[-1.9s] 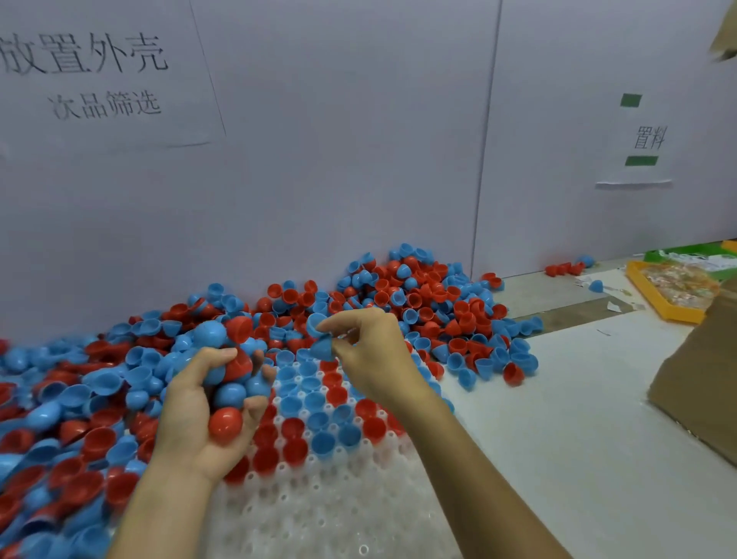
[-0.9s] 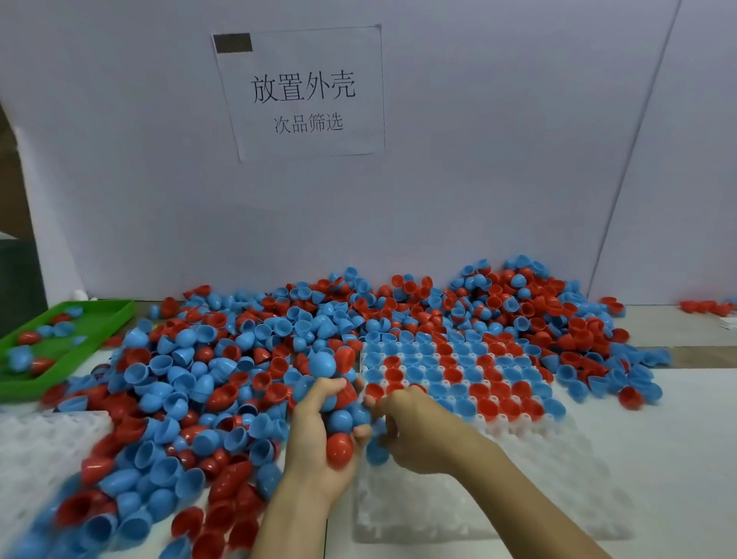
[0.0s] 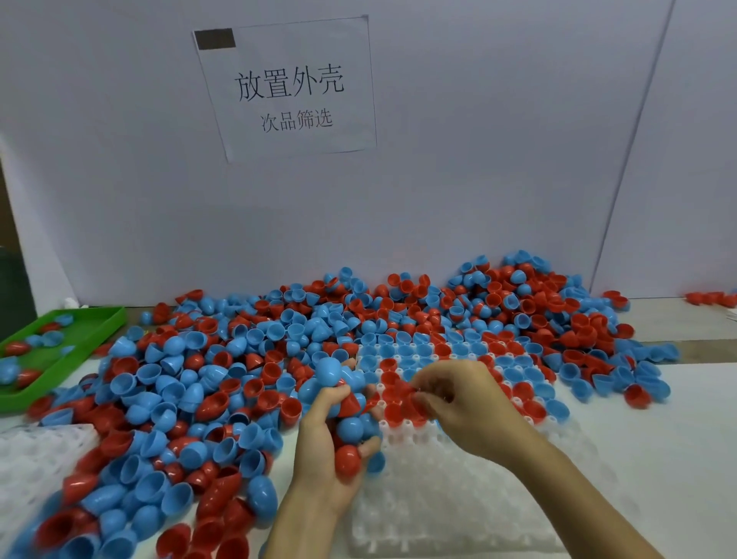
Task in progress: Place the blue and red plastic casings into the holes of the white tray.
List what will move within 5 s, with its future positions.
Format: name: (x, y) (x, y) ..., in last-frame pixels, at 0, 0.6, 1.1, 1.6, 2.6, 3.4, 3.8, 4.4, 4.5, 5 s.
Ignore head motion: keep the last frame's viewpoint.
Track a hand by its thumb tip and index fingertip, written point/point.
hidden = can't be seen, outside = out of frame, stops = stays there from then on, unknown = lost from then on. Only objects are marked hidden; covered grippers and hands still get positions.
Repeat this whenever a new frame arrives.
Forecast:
handful of blue and red casings: (343, 413) (342, 420) (352, 421) (347, 424) (344, 422) (351, 428) (344, 436) (364, 446) (364, 449) (361, 433)
red plastic casing: (415, 408) (398, 460) stops
red plastic casing: hidden (349, 413) (366, 414) (364, 403) (425, 460) stops
blue plastic casing: hidden hidden hidden hidden (353, 388) (399, 403) (453, 458) stops
blue plastic casing: hidden hidden hidden hidden hidden hidden (340, 415) (352, 408) (353, 407) (363, 383)
left hand: (360, 387)/(371, 379) (360, 396)/(373, 386) (369, 395)/(390, 390) (353, 384)/(364, 362) (360, 393)/(360, 369) (365, 394)/(370, 377) (336, 375)/(354, 404) (352, 383)/(395, 396) (351, 377)/(397, 388) (380, 390)/(385, 372)
right hand: (413, 393)/(402, 388) (377, 397)/(367, 398) (372, 401)/(352, 383) (358, 396)/(367, 355) (388, 390)/(377, 366) (400, 392)/(389, 383) (442, 444)/(430, 430) (353, 400)/(347, 386) (356, 392)/(354, 389) (389, 372)/(368, 357)

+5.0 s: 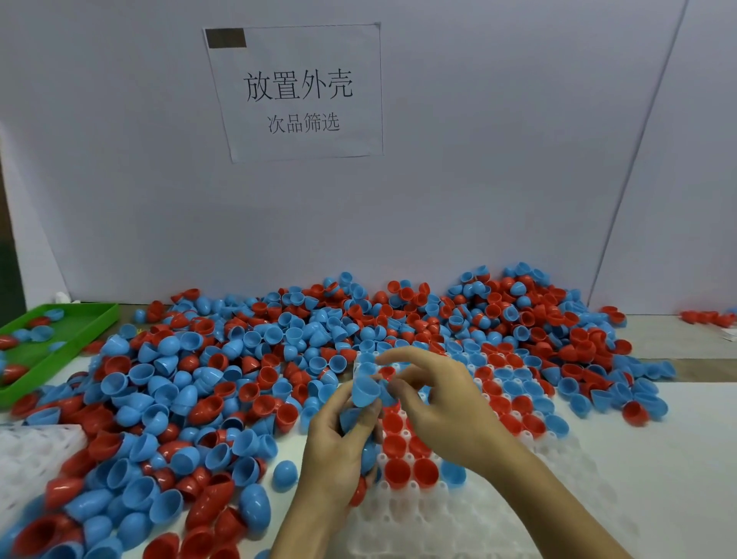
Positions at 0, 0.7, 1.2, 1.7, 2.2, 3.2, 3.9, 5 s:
handful of blue and red casings: (362, 444) (354, 444) (366, 456) (370, 477) (375, 478) (339, 453) (339, 467) (351, 473)
blue plastic casing: (366, 392) (479, 473) stops
blue plastic casing: hidden (350, 415) (380, 426) (394, 410) (394, 404) (507, 472) stops
left hand: (382, 400)/(387, 381) (346, 403)/(365, 381) (366, 388)/(380, 388) (387, 392)/(406, 409) (386, 399)/(401, 395) (318, 388)/(329, 391) (324, 391)/(330, 395) (368, 397)/(379, 388)
right hand: (391, 381)/(371, 365) (472, 459)/(434, 415) (367, 428)/(366, 395) (407, 374)/(386, 365) (394, 386)/(393, 392) (328, 484)/(332, 444) (355, 492)/(350, 467) (398, 403)/(378, 388)

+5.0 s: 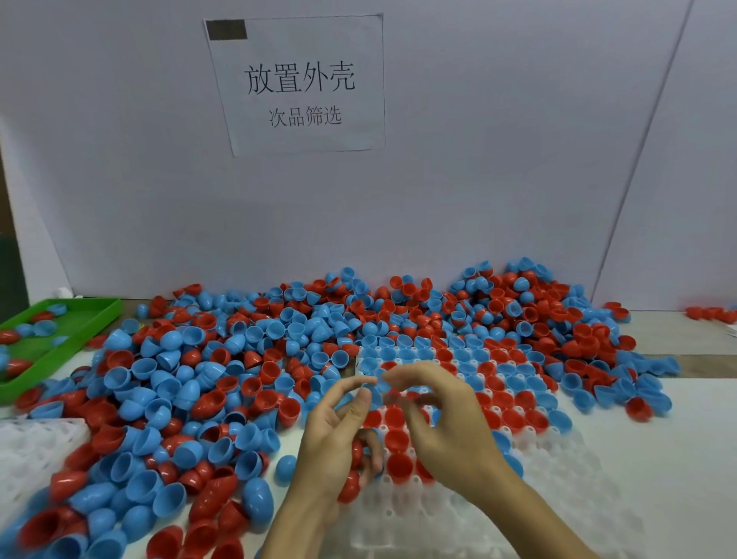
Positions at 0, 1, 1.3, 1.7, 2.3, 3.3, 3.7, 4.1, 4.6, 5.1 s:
handful of blue and red casings: (354, 467) (403, 422) hidden hidden hidden hidden hidden hidden hidden hidden
handful of mostly blue casings: hidden hidden hidden hidden hidden hidden hidden (336, 330) (298, 288) (308, 354)
red plastic casing: hidden hidden (448, 394) (532, 420) (564, 465) stops
left hand: (371, 391)/(382, 382) (386, 412)/(413, 387) (423, 388)/(429, 388) (459, 405)/(449, 401) (331, 340)/(320, 313) (296, 307)/(297, 295) (281, 316)/(290, 288) (337, 355)/(331, 316) (309, 302)/(301, 292) (320, 335)/(316, 329)
right hand: (400, 398)/(381, 383) (529, 455)/(516, 444) (457, 422)/(452, 398) (527, 410)/(516, 413) (537, 402)/(510, 396) (427, 344)/(410, 343) (424, 354)/(403, 354) (419, 362)/(398, 359) (434, 360)/(414, 361) (399, 361)/(384, 356)

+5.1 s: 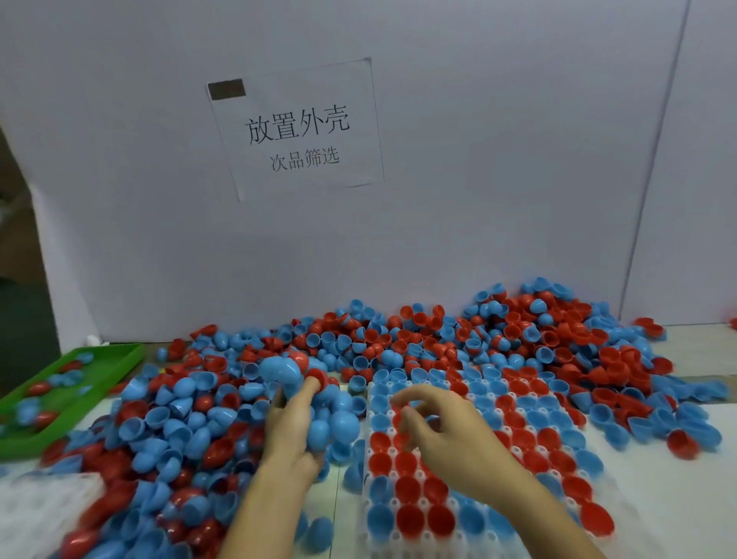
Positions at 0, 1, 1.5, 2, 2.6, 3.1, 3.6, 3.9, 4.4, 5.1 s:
handful of mostly blue casings: (313, 398) (314, 431) (320, 427) (327, 421) (334, 425) (336, 423) (321, 425) (318, 425) (318, 426) (328, 425)
blue plastic casing: hidden (351, 494) (352, 520) (634, 503) (625, 521) stops
blue plastic casing: hidden hidden hidden hidden hidden (366, 431) (372, 435) (381, 526) outside outside
left hand: (324, 377)/(321, 371) (314, 406)/(309, 397) (330, 407)/(323, 396) (344, 408)/(339, 392) (359, 413)/(354, 397) (363, 411)/(367, 406) (348, 414)/(347, 403) (344, 411)/(340, 398) (342, 410)/(339, 400) (338, 410)/(350, 403)
right hand: (401, 406)/(385, 402) (352, 468)/(329, 460) (343, 498)/(336, 478) (623, 488)/(623, 497) (433, 448)/(422, 447) (375, 420)/(366, 429) (378, 452)/(365, 444) (388, 517)/(386, 518) (383, 553)/(377, 535) (343, 458)/(336, 436)

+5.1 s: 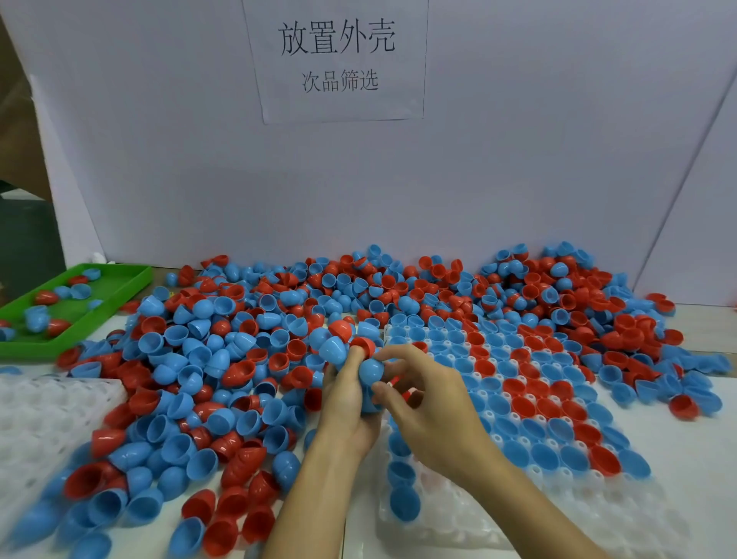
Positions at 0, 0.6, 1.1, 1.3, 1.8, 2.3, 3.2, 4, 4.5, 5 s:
handful of mostly blue casings: (351, 357) (351, 358) (355, 355) (351, 351) (353, 350) (354, 350) (366, 344) (371, 351) (373, 352) (381, 355)
blue plastic casing: (371, 372) (371, 368) (373, 371) (383, 402) (429, 514) (435, 508) stops
red plastic casing: hidden hidden hidden hidden (367, 350) (369, 352) (399, 352) (466, 513) stops
left hand: (365, 343)/(373, 339) (370, 348)/(378, 345) (380, 347)/(391, 353) (375, 340)/(387, 341) (376, 346)/(377, 338) (378, 347)/(378, 340) (401, 352)/(405, 350) (396, 354)/(396, 349) (401, 357)/(399, 351) (408, 362)/(407, 360)
right hand: (374, 385)/(370, 364) (375, 384)/(364, 375) (378, 404)/(375, 387) (387, 397)/(382, 382) (433, 487)/(433, 477) (434, 475)/(426, 457) (400, 340)/(389, 347) (452, 486)/(444, 468) (463, 481)/(457, 474) (436, 393)/(424, 374)

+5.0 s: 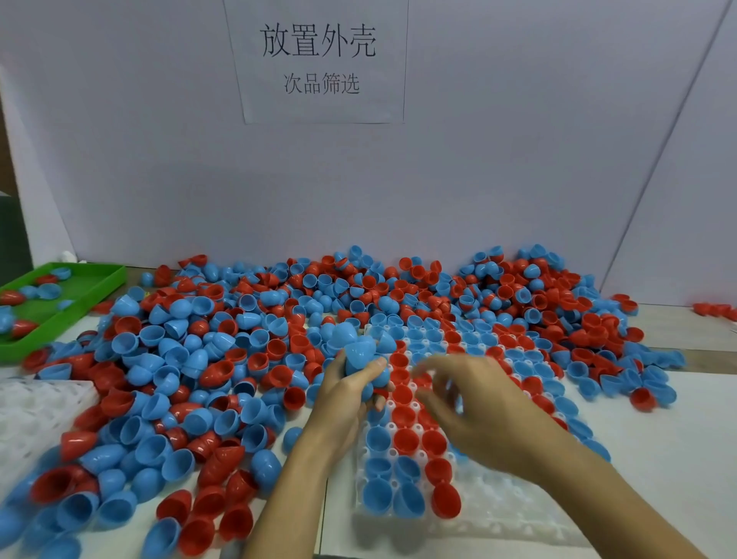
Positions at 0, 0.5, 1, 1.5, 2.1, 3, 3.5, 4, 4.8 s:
handful of mostly blue casings: (360, 353) (358, 353) (359, 353) (368, 352) (370, 358) (368, 361) (373, 378) (361, 368) (362, 369)
blue plastic casing: hidden (379, 373) (388, 375) (468, 431) (477, 500) stops
blue plastic casing: hidden hidden hidden hidden hidden hidden (409, 333) (505, 407) (522, 456)
left hand: (387, 360)/(385, 357) (381, 353)/(387, 346) (383, 354)/(393, 351) (401, 358)/(402, 352) (404, 361)/(403, 352) (400, 353)/(401, 347) (397, 367)/(411, 359) (386, 355)/(393, 347) (385, 357)/(395, 350)
right hand: (413, 388)/(402, 370) (404, 342)/(418, 347) (393, 363)/(392, 352) (463, 426)/(455, 418) (431, 391)/(416, 381) (404, 327)/(386, 314) (411, 322)/(394, 319) (502, 393)/(484, 400) (533, 447)/(499, 440)

